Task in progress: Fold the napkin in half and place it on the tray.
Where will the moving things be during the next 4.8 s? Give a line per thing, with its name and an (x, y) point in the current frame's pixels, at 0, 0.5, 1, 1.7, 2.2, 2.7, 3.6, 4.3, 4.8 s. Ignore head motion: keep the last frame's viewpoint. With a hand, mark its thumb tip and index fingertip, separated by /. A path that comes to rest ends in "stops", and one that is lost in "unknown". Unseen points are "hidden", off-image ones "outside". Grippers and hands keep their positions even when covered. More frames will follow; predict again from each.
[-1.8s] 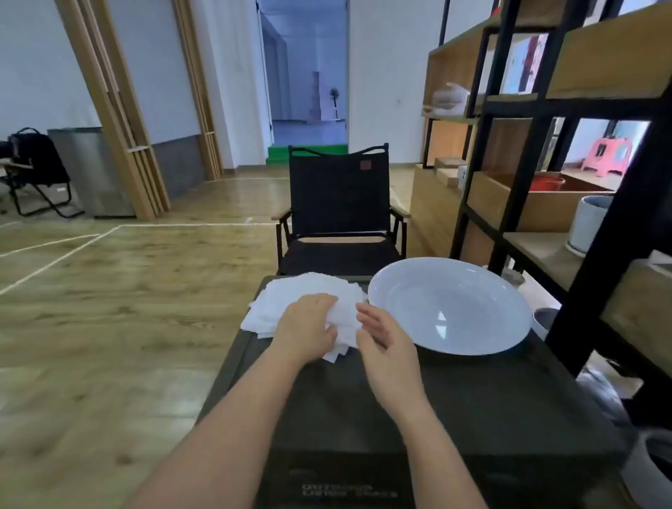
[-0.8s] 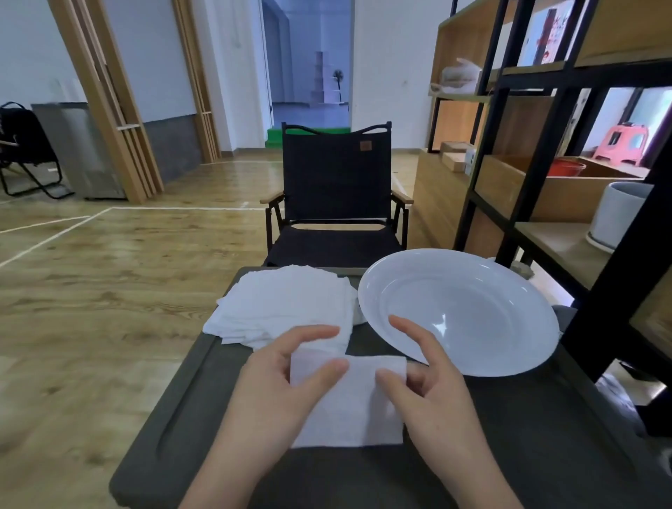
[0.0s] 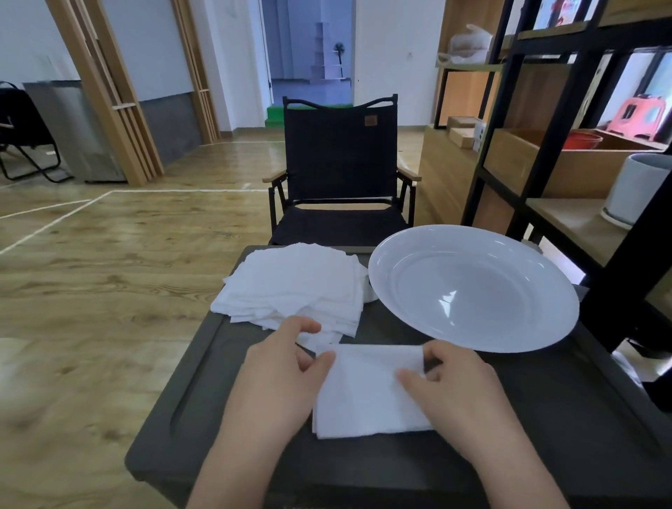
white paper napkin: (370, 389) (380, 416) (380, 416) (380, 416) hidden hidden hidden hidden hidden
white paper napkin: hidden (307, 284) (358, 326) (362, 383) (377, 391) (386, 420) stops
white paper napkin: hidden hidden hidden hidden hidden (303, 282) (328, 377) (363, 343) (365, 340)
left hand: (330, 344)/(325, 323) (302, 290)/(308, 269) (320, 287)/(325, 314) (344, 339)/(348, 338) (332, 339)/(325, 315) (305, 307)/(294, 287) (323, 313)/(348, 294) (339, 293)/(312, 250) (345, 324)/(347, 306)
right hand: (401, 368)/(407, 371) (402, 342)/(419, 333) (375, 310)/(404, 267) (387, 348)/(387, 326) (406, 368)/(436, 399) (418, 350)/(420, 362) (367, 331)/(381, 284) (389, 314)/(420, 260) (391, 329)/(391, 307)

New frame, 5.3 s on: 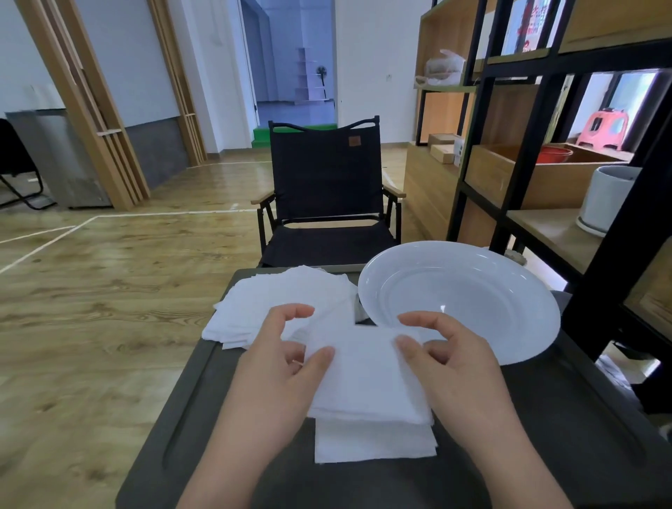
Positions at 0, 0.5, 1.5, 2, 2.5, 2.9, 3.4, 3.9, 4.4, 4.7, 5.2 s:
white paper napkin: (368, 375) (356, 420) (356, 420) (356, 420) (356, 420) (356, 420) (356, 420) (360, 386) (374, 403) (367, 366) (373, 414)
white paper napkin: hidden (294, 299) (355, 355) (369, 360) (368, 363) (358, 377) (357, 403) (358, 373) (369, 390) (360, 354) (370, 406)
left hand: (330, 344)/(320, 313) (293, 343)/(285, 316) (297, 309)/(329, 307) (337, 335)/(343, 305) (334, 336)/(338, 331) (314, 345)/(318, 357) (319, 381)/(306, 395) (326, 349)/(323, 340) (334, 378)/(325, 348) (345, 339)/(333, 286) (333, 369)/(321, 339)
right hand: (399, 336)/(395, 324) (392, 343)/(403, 352) (378, 331)/(370, 340) (388, 326)/(415, 283) (386, 341)/(389, 323) (393, 347)/(384, 354) (395, 367)/(397, 361) (402, 358)/(404, 391) (395, 365)/(400, 338) (399, 344)/(395, 346) (398, 363)/(394, 326)

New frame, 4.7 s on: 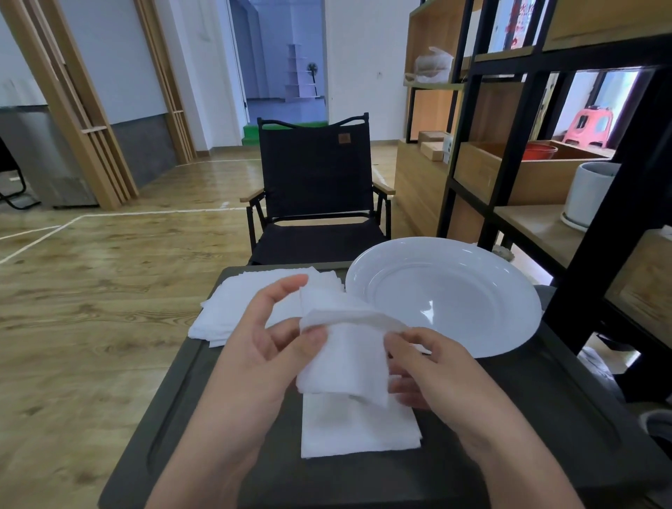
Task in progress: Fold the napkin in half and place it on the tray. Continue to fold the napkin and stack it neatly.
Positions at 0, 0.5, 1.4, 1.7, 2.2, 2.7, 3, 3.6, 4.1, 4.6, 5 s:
white paper napkin: (345, 359) (356, 407) (337, 424) (335, 424) (299, 431) (299, 431) (333, 436) (344, 423) hidden hidden hidden
white paper napkin: (344, 348) (356, 400) (339, 414) (336, 414) (328, 399) (331, 397) (333, 398) (343, 390) (352, 406) stops
left hand: (327, 334)/(316, 281) (319, 365)/(307, 335) (299, 371)/(290, 351) (291, 381)/(290, 352) (283, 367)/(284, 350) (293, 381)/(284, 367) (295, 392)/(285, 371) (306, 376)/(286, 348) (288, 357)/(278, 341) (286, 340)/(285, 292) (272, 346)/(280, 317)
right hand: (383, 338)/(380, 341) (383, 358)/(380, 321) (394, 383)/(385, 357) (390, 396)/(379, 363) (393, 403)/(378, 366) (379, 390)/(382, 366) (382, 390)/(386, 369) (393, 388)/(390, 358) (392, 384)/(398, 375) (369, 370)/(378, 365) (369, 367)/(376, 361)

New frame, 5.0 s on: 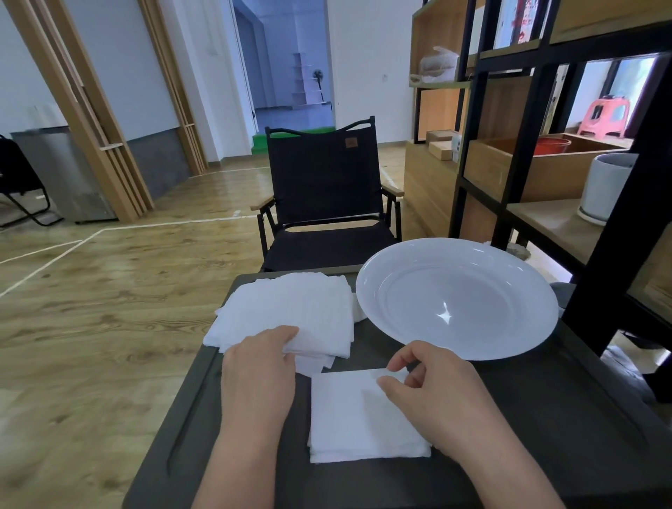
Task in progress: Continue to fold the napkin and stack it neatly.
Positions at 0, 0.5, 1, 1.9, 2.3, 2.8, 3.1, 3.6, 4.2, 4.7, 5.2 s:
white paper napkin: (294, 312) (295, 315) (338, 349) (364, 376) (362, 415) (366, 449) stops
white paper napkin: hidden hidden hidden hidden hidden (298, 315) (298, 315) (299, 321) (349, 380) (355, 374) (346, 379)
left hand: (284, 352)/(292, 323) (298, 340)/(303, 337) (282, 309)/(299, 312) (329, 339)/(334, 341) (319, 372)/(319, 400) (296, 339)/(296, 340) (294, 350)/(301, 339) (292, 346)/(303, 331) (307, 314)/(309, 292) (351, 370)/(339, 323) (335, 342)/(340, 332)
right hand: (381, 371)/(388, 365) (379, 369)/(386, 364) (358, 339)/(395, 276) (391, 324)/(386, 328) (398, 367)/(397, 335) (387, 352)/(392, 333) (386, 353)/(390, 334) (387, 352)/(389, 334) (366, 342)/(401, 272) (379, 329)/(397, 286) (370, 347)/(370, 345)

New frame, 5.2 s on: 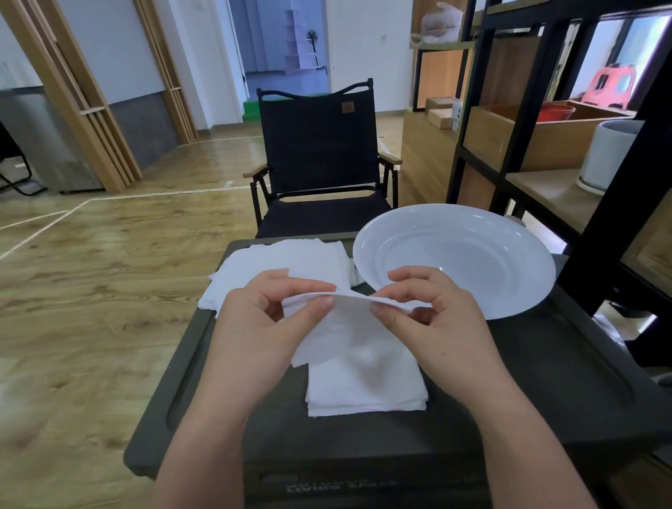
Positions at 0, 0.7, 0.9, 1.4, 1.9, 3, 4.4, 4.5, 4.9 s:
white paper napkin: (346, 325) (359, 342) (361, 358) (364, 371) (364, 371) (364, 371) hidden hidden hidden
white paper napkin: hidden hidden hidden (299, 277) (289, 292) (341, 330) (351, 353) (352, 349) (356, 329)
left hand: (333, 299)/(338, 289) (312, 317)/(311, 344) (314, 331)/(309, 352) (299, 305)/(298, 256) (290, 296)/(297, 281) (324, 296)/(323, 291) (325, 324)/(321, 289) (325, 322)/(320, 285) (318, 296)/(321, 285)
right hand: (368, 305)/(369, 302) (391, 317)/(422, 346) (389, 332)/(402, 344) (387, 303)/(394, 296) (389, 301)/(390, 298) (372, 294)/(387, 250) (387, 322)/(379, 285) (386, 318)/(377, 280) (377, 295)/(386, 255)

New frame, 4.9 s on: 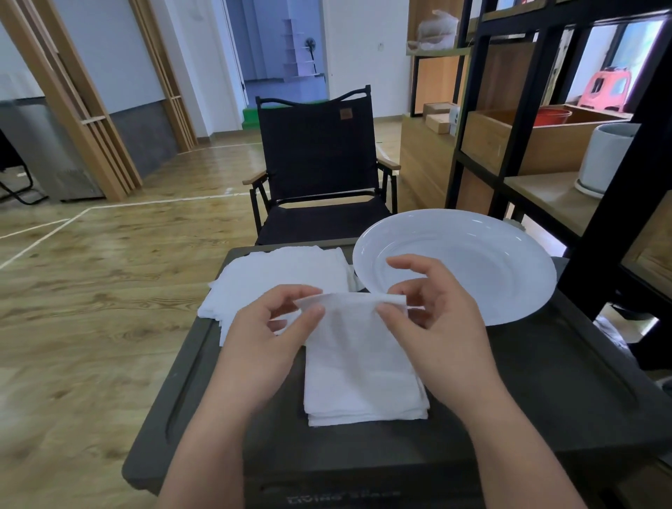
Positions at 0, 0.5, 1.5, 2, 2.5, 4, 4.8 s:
white paper napkin: (355, 338) (349, 374) (352, 386) (352, 386) (352, 386) hidden hidden
white paper napkin: hidden (287, 292) (295, 289) (322, 328) (358, 325) (356, 378) (356, 378)
left hand: (317, 304)/(319, 293) (321, 336)/(310, 357) (266, 274)/(273, 286) (274, 264)/(288, 246) (336, 307)/(333, 301) (270, 301)/(266, 326) (289, 317)/(288, 308)
right hand: (376, 302)/(384, 262) (389, 333)/(387, 294) (373, 307)/(375, 281) (355, 305)/(353, 270) (375, 301)/(373, 303) (415, 331)/(433, 365) (397, 319)/(397, 337)

